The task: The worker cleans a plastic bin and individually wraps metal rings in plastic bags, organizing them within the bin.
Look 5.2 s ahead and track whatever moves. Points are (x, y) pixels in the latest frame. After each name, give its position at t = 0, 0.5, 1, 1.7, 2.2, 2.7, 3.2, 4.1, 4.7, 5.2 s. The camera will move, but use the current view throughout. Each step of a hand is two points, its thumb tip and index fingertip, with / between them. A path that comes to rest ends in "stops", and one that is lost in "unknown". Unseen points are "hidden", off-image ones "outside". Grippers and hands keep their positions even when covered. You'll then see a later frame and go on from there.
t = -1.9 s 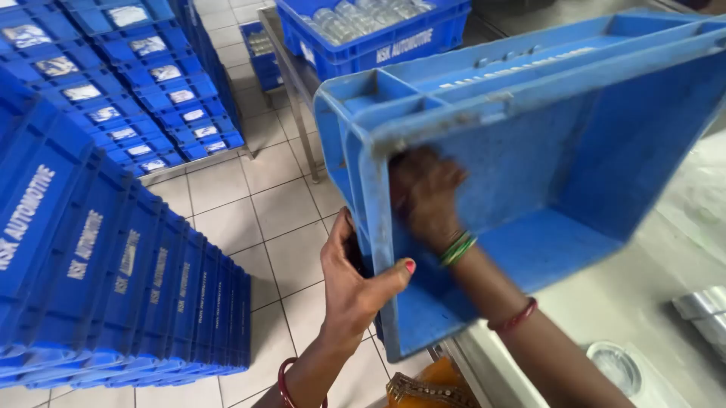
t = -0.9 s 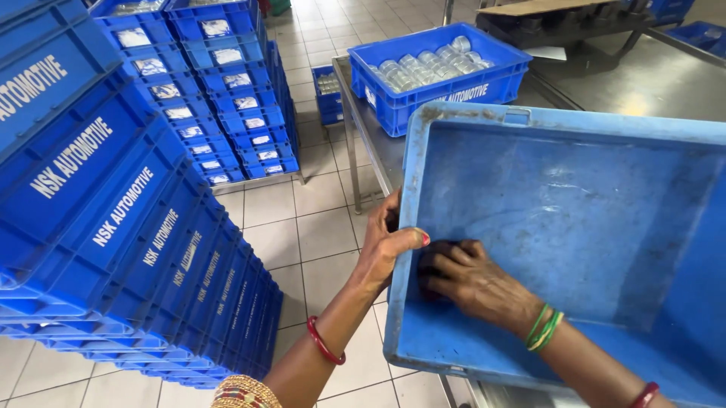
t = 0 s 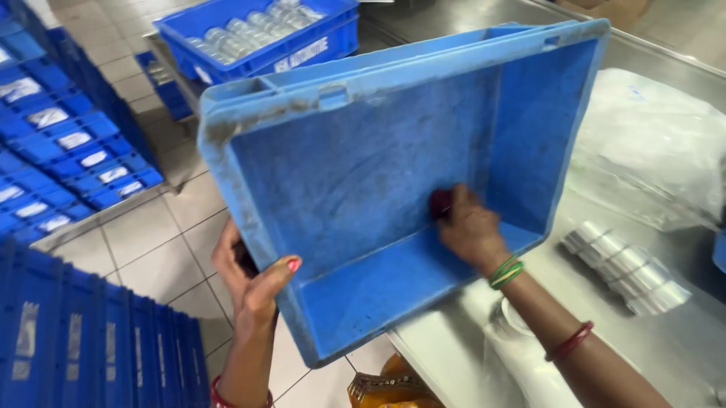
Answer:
light blue plastic bin: (403, 181) (367, 188) (408, 214) (410, 238) (424, 220) (421, 204) (413, 199) (577, 274) stops
maroon cleaning cloth: (444, 204) (409, 258) (550, 96) (522, 135) (522, 135) (522, 135) hidden hidden hidden hidden
long stack of wrapped metal rings: (626, 269) (626, 269) (626, 269) (626, 269) (626, 269) (626, 269) (626, 269) (623, 299) (586, 260) (431, 251)
left hand: (285, 263)/(273, 210) (270, 241)/(264, 218) (290, 256)/(283, 244) (283, 246)/(287, 248) (295, 238)/(298, 239) (313, 217)/(313, 219) (332, 210)/(331, 213) (591, 293)/(644, 268) (559, 245)/(587, 212) (408, 260)/(428, 232)
right hand: (442, 219)/(458, 192) (411, 247)/(397, 251) (566, 105)/(605, 71) (525, 184)/(497, 160) (513, 260)/(490, 253) unknown

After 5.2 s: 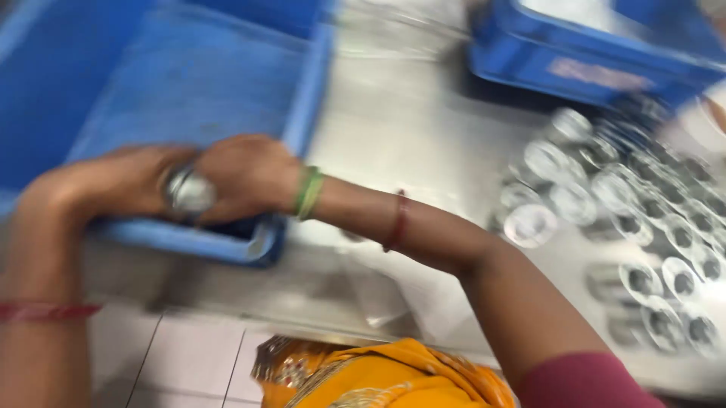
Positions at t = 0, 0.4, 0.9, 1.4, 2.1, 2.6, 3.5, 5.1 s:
long stack of wrapped metal rings: (188, 190) (218, 205) (209, 199) stops
short stack of wrapped metal rings: (544, 162) (544, 162) (544, 162) (544, 162) (544, 162) (570, 189) (463, 174) (79, 134)
short stack of wrapped metal rings: (573, 201) (573, 201) (573, 201) (573, 201) (573, 201) (610, 233) (528, 201) (132, 153)
wrapped metal ring: (530, 224) (530, 224) (549, 249) (518, 249) (543, 283) (558, 303) stops
left hand: (182, 212)/(192, 167) (206, 227)/(222, 199) (225, 194)/(226, 160) (620, 331)/(701, 353) (597, 317)/(608, 299) (544, 228)/(583, 182) (472, 200)/(471, 160) (33, 136)/(71, 121)
right hand: (196, 222)/(216, 183) (257, 221)/(233, 198) (527, 268)/(542, 215) (511, 269)/(523, 228) (557, 293)/(557, 257) (551, 253)/(584, 203) (498, 214)/(520, 179) (81, 167)/(105, 127)

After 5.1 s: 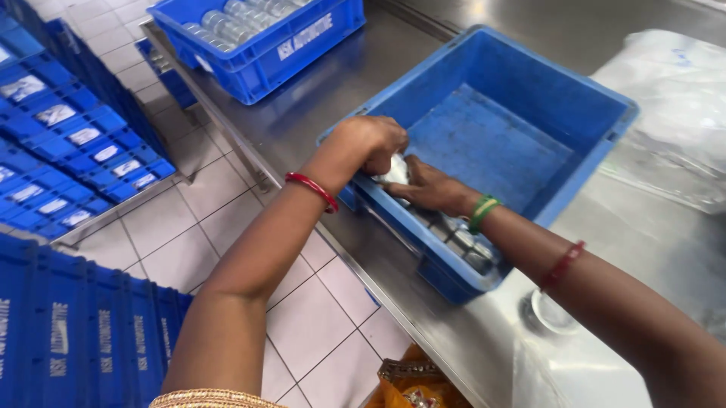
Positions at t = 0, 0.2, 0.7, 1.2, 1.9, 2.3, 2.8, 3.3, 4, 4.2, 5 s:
short stack of wrapped metal rings: (389, 168) (369, 177) stops
short stack of wrapped metal rings: (408, 190) (398, 198) (397, 206) stops
wrapped metal ring: outside outside outside outside outside outside outside outside (697, 288) (693, 291) (691, 293)
wrapped metal ring: outside outside outside outside outside outside outside outside (700, 292) (696, 293) (703, 302)
short stack of wrapped metal rings: hidden hidden hidden outside outside outside outside outside (725, 306) (720, 307) outside
left hand: (371, 161)/(388, 158) (364, 170)/(380, 165) (385, 134)/(364, 139) unknown
right hand: (382, 188)/(398, 167) (386, 200)/(392, 174) (470, 102)/(456, 117) outside outside outside outside outside outside outside outside

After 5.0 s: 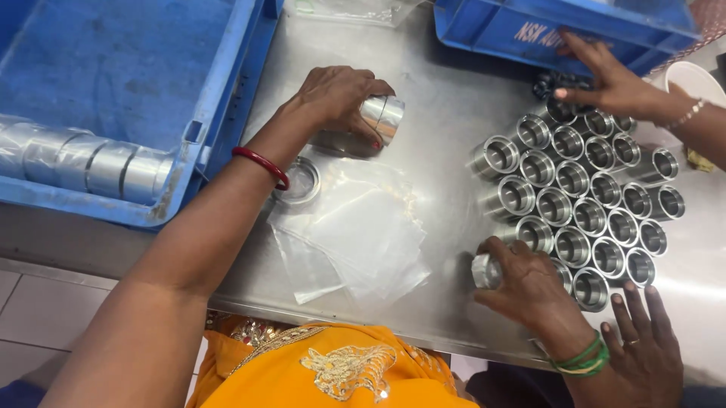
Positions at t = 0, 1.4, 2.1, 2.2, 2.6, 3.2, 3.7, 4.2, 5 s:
wrapped metal ring: (490, 271) (383, 120) (107, 50) (117, 69) (163, 130) (178, 120) stops
wrapped metal ring: (357, 110) (337, 109) (51, 47) (75, 78) (87, 110) (82, 91) stops
wrapped metal ring: (373, 114) (352, 114) (67, 47) (86, 77) (114, 116) (118, 101) stops
short stack of wrapped metal rings: (390, 119) (364, 118) (77, 47) (93, 71) (133, 122) (148, 111) stops
shiny metal ring: hidden hidden hidden hidden hidden (419, 178) (419, 178) (426, 223) (390, 229)
left hand: (376, 151)/(389, 97) (345, 130)/(367, 83) (76, 101)/(82, 22) (88, 121)/(108, 60) (129, 120)/(132, 87) (267, 182)/(260, 174) (390, 233)/(377, 228) (381, 252)/(361, 244) (388, 215)/(374, 209)
right hand: (476, 295)/(482, 251) (357, 147)/(377, 90) (96, 96)/(87, 18) (106, 116)/(121, 57) (147, 129)/(135, 96) (423, 181)/(426, 165) (461, 219)/(464, 198) (421, 239)/(435, 191) (388, 219)/(403, 200)

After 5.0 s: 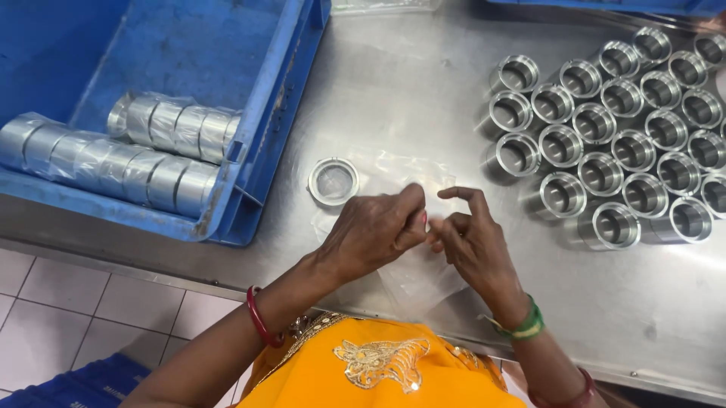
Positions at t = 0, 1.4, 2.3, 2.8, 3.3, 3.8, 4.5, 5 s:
shiny metal ring: (437, 224) (437, 147) (424, 102) stops
shiny metal ring: (515, 155) (515, 155) (500, 245) (439, 236) (435, 243) (434, 223) (446, 211) (470, 204)
small clear plastic bag: (422, 261) (434, 148) (424, 102) stops
small clear plastic bag: hidden hidden (410, 244) (414, 272) (419, 270) (430, 259) (478, 215) (471, 204)
left hand: (427, 218)/(413, 212) (438, 261)/(437, 223) (397, 240)/(397, 231) (418, 247)/(405, 241) (413, 246)/(399, 239) (413, 209)/(404, 209) (427, 235)/(436, 186) (461, 234)/(448, 211)
right hand: (430, 220)/(448, 197) (418, 125)/(442, 105) (465, 268)/(478, 219) (440, 250)/(456, 212) (436, 254)/(447, 231) (444, 205)/(454, 213) (459, 228)/(459, 217) (448, 226)/(482, 184)

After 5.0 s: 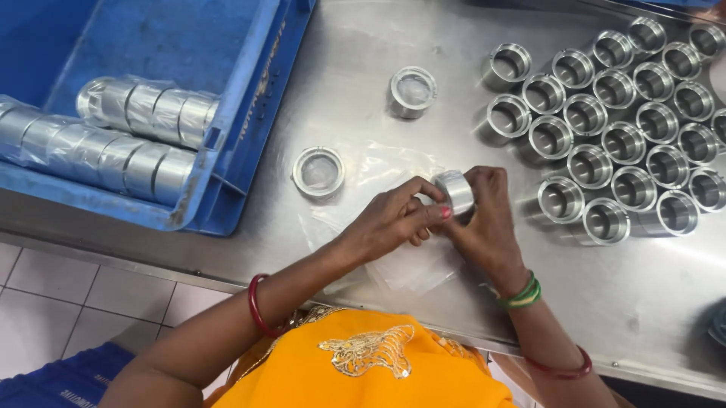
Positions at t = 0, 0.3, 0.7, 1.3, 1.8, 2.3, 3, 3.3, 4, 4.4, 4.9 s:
shiny metal ring: (454, 193) (451, 160) (435, 131) stops
shiny metal ring: (507, 118) (507, 118) (487, 109) (488, 223) (506, 244) (512, 237) (512, 237) (512, 229) (512, 252) (514, 253) (474, 264)
small clear plastic bag: (454, 193) (451, 160) (435, 131) stops
small clear plastic bag: hidden hidden (406, 235) (415, 258) (415, 268) (410, 244) (430, 257) (430, 252) (432, 274) (429, 280) (433, 287)
left hand: (445, 224)/(433, 201) (419, 267)/(425, 224) (396, 281)/(402, 243) (411, 258)/(403, 252) (428, 233)/(428, 231) (392, 201)/(387, 203) (417, 282)/(427, 245) (412, 268)/(414, 264) (441, 269)/(429, 265) (441, 277)/(422, 271) (441, 259)/(431, 263)
right hand: (433, 216)/(466, 173) (443, 139)/(448, 136) (454, 118)/(479, 99) (460, 244)/(478, 197) (475, 251)/(507, 222) (468, 248)/(501, 207) (437, 241)/(441, 213) (480, 220)/(495, 194) (473, 268)/(507, 224) (475, 268)/(510, 225) (472, 279)/(478, 242)

